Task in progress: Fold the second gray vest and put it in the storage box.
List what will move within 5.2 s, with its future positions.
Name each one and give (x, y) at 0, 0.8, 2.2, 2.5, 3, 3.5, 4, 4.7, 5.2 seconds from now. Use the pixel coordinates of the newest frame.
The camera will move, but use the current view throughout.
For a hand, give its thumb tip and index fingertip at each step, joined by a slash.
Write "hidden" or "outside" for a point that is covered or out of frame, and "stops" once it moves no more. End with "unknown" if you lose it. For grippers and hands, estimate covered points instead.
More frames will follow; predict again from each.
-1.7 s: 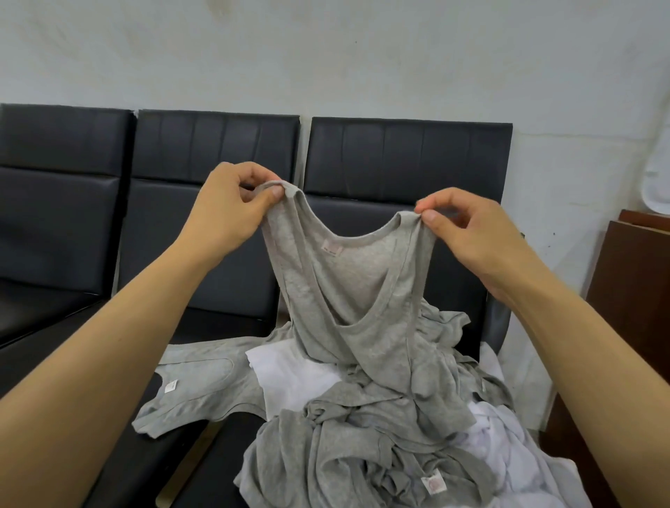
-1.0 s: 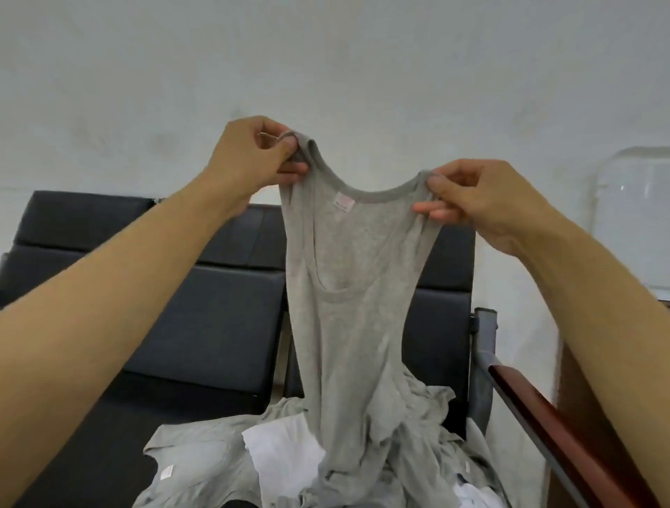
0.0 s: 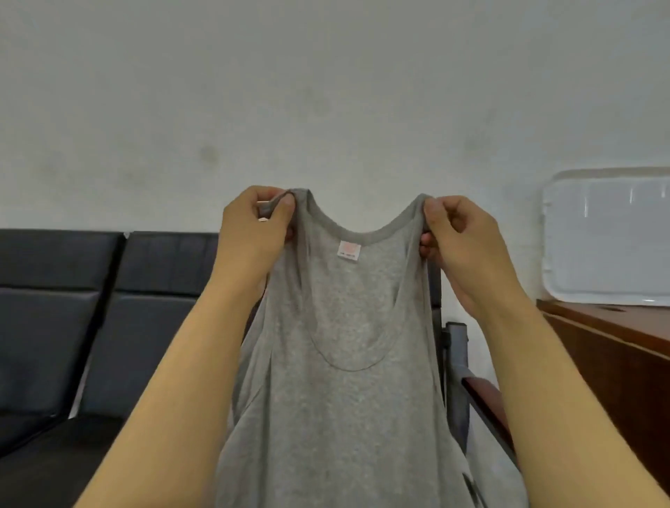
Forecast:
gray vest: (351, 408) (370, 427) (361, 435) (369, 438) (394, 440) (382, 440) (378, 417) (331, 410) (311, 431)
left hand: (288, 198)/(291, 200) (368, 316)/(373, 314) (351, 334)/(349, 342) (357, 347)/(357, 326) (379, 397)/(386, 397) (375, 381)/(386, 381) (351, 329)/(363, 335) (300, 310)/(328, 310) unknown
right hand: (430, 202)/(420, 212) (375, 314)/(371, 313) (388, 309)/(393, 315) (389, 298)/(394, 304) (407, 289)/(413, 295) (427, 280)/(431, 284) (416, 281)/(411, 284) (360, 378)/(342, 362) (332, 411)/(318, 408)

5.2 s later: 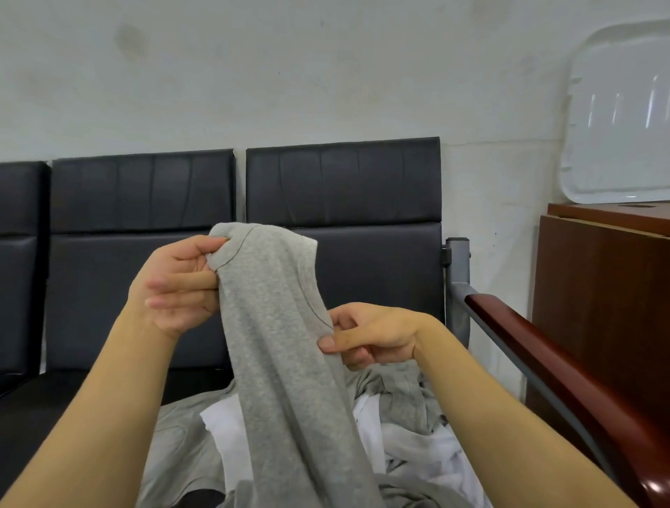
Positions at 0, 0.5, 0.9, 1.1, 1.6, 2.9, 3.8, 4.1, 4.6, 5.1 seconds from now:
gray vest: (293, 372) (302, 373) (292, 376) (316, 362) (293, 363) (270, 368) (323, 357) (337, 354) (317, 341) (344, 348)
right hand: (319, 346)/(300, 344) (337, 320)/(321, 312) (322, 312)/(308, 296) (333, 282)/(330, 264) (295, 299)/(300, 279) (303, 316)/(320, 324) (327, 206)/(339, 231) (357, 176)/(358, 201) (397, 168)/(402, 183) (420, 166)/(410, 154)

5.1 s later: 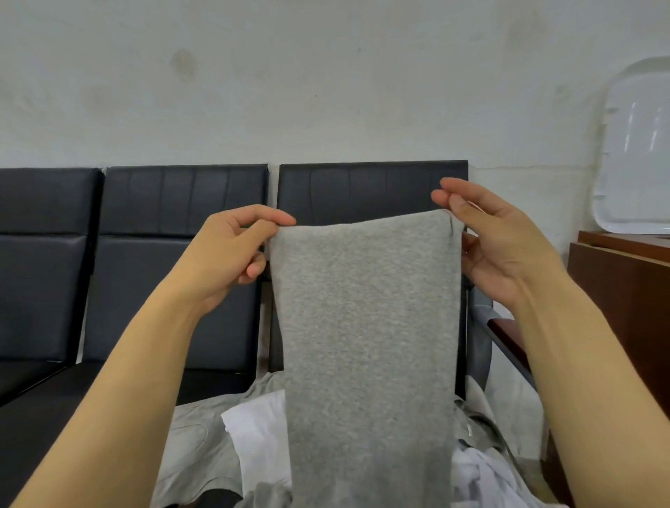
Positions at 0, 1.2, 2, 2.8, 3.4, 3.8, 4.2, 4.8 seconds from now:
gray vest: (368, 361) (344, 378) (323, 327) (333, 322) (356, 355) outside outside outside
left hand: (270, 225)/(295, 225) (273, 248)/(285, 250) (250, 130)/(247, 139) (268, 124)/(261, 144) (272, 309)/(271, 337) outside outside outside
right hand: (450, 193)/(441, 182) (404, 251)/(388, 250) (453, 142)/(452, 137) (439, 151)/(432, 155) (431, 302)/(428, 320) (427, 501)/outside outside outside

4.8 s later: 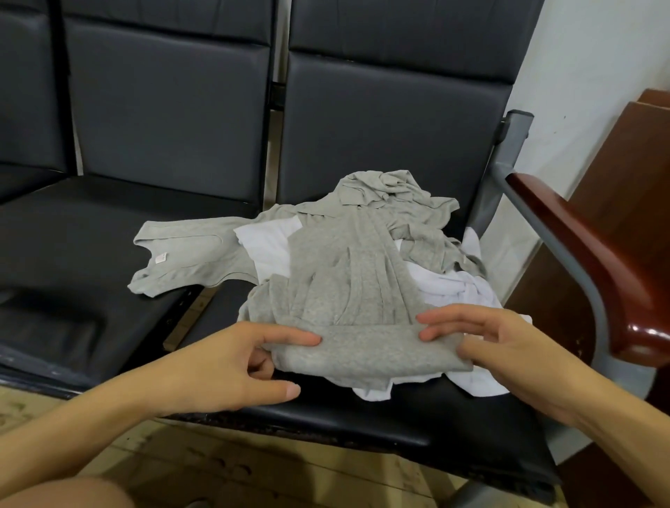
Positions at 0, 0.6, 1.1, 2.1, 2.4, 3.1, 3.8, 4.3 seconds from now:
gray vest: (356, 325) (358, 332) (358, 320) (339, 243) (336, 305) (325, 333) (326, 333) (323, 307)
left hand: (301, 388)/(327, 339) (294, 385)/(324, 338) (302, 346)/(312, 327) (279, 211)/(276, 209) (270, 302)/(275, 297) (264, 356)/(272, 341) (260, 366)/(269, 329) (251, 331)/(249, 306)
right hand: (458, 349)/(419, 328) (422, 390)/(393, 351) (429, 333)/(409, 324) (406, 210)/(388, 206) (406, 280)/(394, 273) (402, 315)/(381, 320) (399, 341)/(371, 302) (402, 306)/(384, 290)

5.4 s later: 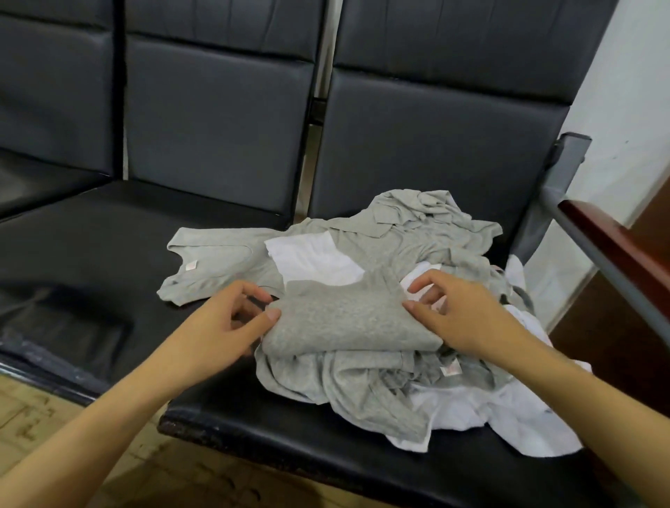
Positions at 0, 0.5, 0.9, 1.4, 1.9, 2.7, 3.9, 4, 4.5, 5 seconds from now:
gray vest: (348, 319) (348, 318) (350, 291) (340, 307) (330, 301) (250, 283) outside outside outside outside
left hand: (279, 309)/(272, 303) (303, 355)/(307, 294) (292, 283)/(289, 271) (285, 287)/(288, 279) (313, 327)/(310, 284) (220, 301)/(229, 265) outside outside outside outside
right hand: (403, 301)/(409, 295) (397, 342)/(379, 295) (408, 268)/(403, 270) (395, 287)/(383, 294) (374, 322)/(350, 277) (273, 300)/(238, 247) outside outside outside outside

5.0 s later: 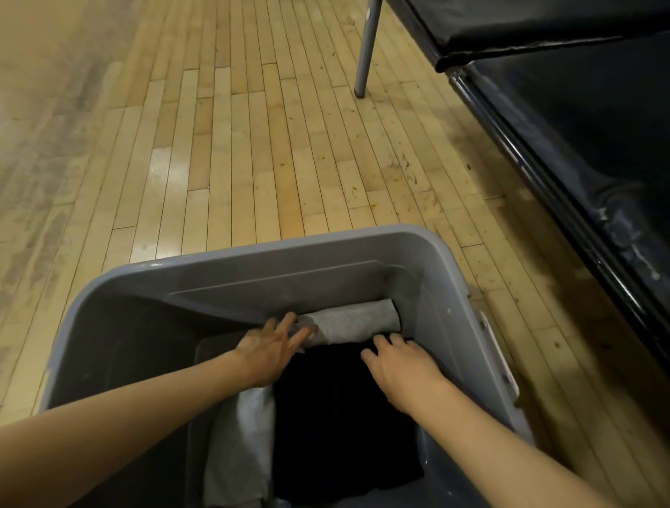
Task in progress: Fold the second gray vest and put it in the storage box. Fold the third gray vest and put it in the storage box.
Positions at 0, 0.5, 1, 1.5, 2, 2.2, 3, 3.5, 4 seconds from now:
left hand: (294, 351)/(315, 317) (326, 367)/(348, 307) outside unknown
right hand: (396, 382)/(370, 346) (394, 394)/(384, 345) unknown

